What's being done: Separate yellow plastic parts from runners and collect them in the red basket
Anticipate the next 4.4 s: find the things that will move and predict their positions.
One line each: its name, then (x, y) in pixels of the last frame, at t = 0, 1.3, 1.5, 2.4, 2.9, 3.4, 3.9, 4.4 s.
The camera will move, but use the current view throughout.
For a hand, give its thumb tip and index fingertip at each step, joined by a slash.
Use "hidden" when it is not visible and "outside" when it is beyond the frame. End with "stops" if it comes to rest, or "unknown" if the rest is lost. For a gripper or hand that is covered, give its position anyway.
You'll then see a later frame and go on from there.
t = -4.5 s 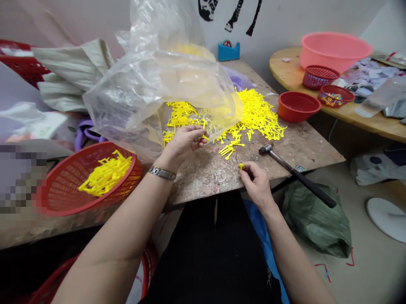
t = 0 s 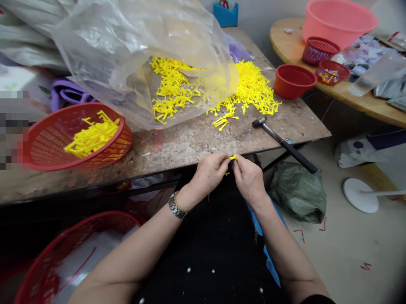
black-handled hammer: (284, 144) (284, 144) (284, 144) (274, 146) (259, 156) (262, 157) (264, 159) (272, 158)
bent yellow plastic rod: (231, 158) (227, 145) (222, 136) (229, 133) (229, 132) (232, 134) stops
yellow plastic stick with knob: (235, 157) (234, 151) (226, 141) (230, 138) stops
left hand: (228, 160)/(230, 166) (223, 151)/(223, 156) (217, 141)/(218, 144) (223, 135)/(223, 139) (224, 134)/(225, 136) (223, 137)/(225, 138) stops
right hand: (236, 162)/(229, 162) (246, 154)/(241, 149) (271, 148)/(265, 143) (278, 156)/(273, 146) (264, 164)/(257, 153) (269, 165)/(263, 150) (267, 168)/(261, 154) (272, 169)/(269, 150)

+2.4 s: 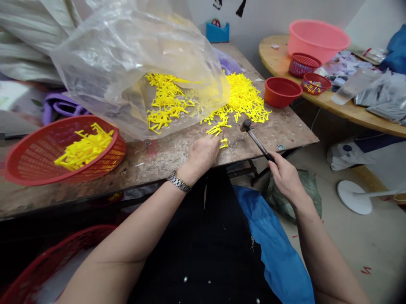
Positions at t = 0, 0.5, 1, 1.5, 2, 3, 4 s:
black-handled hammer: (266, 153) (252, 163) (254, 164) (256, 166) (263, 165) (264, 156) (263, 155)
left hand: (216, 144)/(217, 147) (218, 142)/(219, 145) (217, 145)/(218, 147) (218, 145)/(219, 147) (219, 146)/(219, 148) (214, 144)/(214, 152) (76, 135)/(80, 128)
right hand: (270, 162)/(265, 153) (256, 171)/(250, 160) (261, 171)/(255, 157) (260, 174)/(254, 161) (264, 175)/(260, 157) (268, 163)/(266, 152) (220, 141)/(218, 140)

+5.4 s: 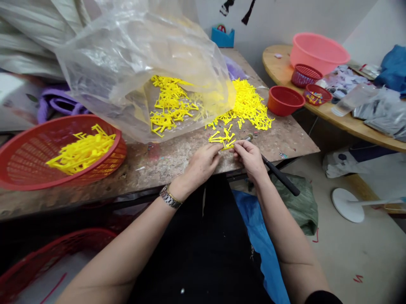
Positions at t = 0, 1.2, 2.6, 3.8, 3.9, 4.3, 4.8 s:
yellow plastic stick with knob: (227, 147) (223, 156) (216, 153) stops
left hand: (219, 154)/(226, 148) (219, 159)/(223, 160) (215, 156)/(213, 165) (213, 157)/(214, 165) (214, 157)/(214, 165) (214, 157)/(213, 166) (214, 157)/(217, 163)
right hand: (232, 144)/(232, 146) (227, 152)/(226, 155) (250, 126)/(245, 126) (245, 125)/(244, 127) (246, 124)/(246, 127) (237, 125)/(237, 119) (235, 137)/(234, 139)

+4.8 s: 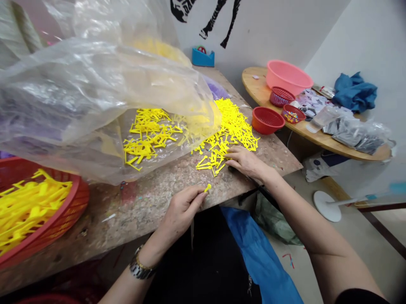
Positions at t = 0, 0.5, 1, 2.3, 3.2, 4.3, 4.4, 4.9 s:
yellow plastic stick with knob: (207, 188) (208, 188) (208, 189) (205, 189) (205, 188) (203, 186) (203, 187) (200, 183)
left hand: (205, 193)/(208, 198) (205, 193)/(208, 199) (206, 193)/(207, 202) (202, 193)/(205, 201) (202, 192)/(204, 201) (202, 192)/(202, 203) (202, 192)/(202, 203) (202, 189)/(202, 197)
right hand: (225, 162)/(224, 163) (235, 152)/(230, 150) (215, 146)/(210, 146) (183, 132)/(181, 133) unknown

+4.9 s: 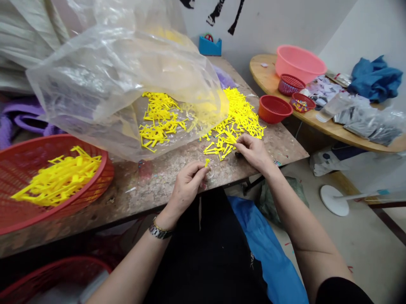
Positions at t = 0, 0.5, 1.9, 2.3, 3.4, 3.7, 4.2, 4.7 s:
yellow plastic stick with knob: (207, 163) (221, 176) (235, 178) (235, 181) (234, 181) (238, 180) (235, 183) (236, 184)
bent yellow plastic rod: hidden (226, 173) (215, 171) (221, 173) (227, 183) (226, 181) (230, 184) (231, 185)
left hand: (209, 168)/(209, 176) (221, 179)/(219, 188) (221, 178)/(215, 174) (224, 180)/(219, 168) (225, 185)/(229, 185) (225, 185)/(227, 188) (229, 188)/(232, 190) (229, 189)/(232, 192)
right hand: (237, 145)/(238, 148) (230, 175)/(231, 179) (235, 176)/(234, 178) (234, 180)/(232, 176) (234, 184)/(227, 179) (237, 184)/(231, 176) (235, 186)/(228, 179) (236, 188)/(228, 179)

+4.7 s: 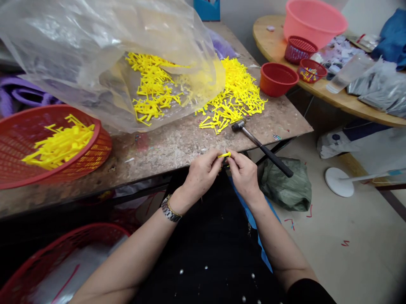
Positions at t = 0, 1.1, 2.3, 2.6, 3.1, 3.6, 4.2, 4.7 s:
black-handled hammer: (261, 146) (261, 146) (261, 148) (255, 156) (241, 159) (240, 160) (245, 156) (269, 149)
yellow plastic stick with knob: (229, 155) (231, 155) (205, 142) stops
bent yellow plastic rod: (223, 155) (226, 156) (204, 137) (205, 138) stops
left hand: (222, 159)/(225, 162) (225, 159)/(228, 161) (198, 140)/(198, 144) (200, 141)/(200, 145) stops
right hand: (229, 158)/(221, 150) (231, 159)/(224, 153) (262, 154)/(259, 143) (254, 160)/(249, 148) (243, 165)/(236, 153) (244, 163)/(236, 147) (245, 163)/(238, 145) (268, 154)/(266, 137)

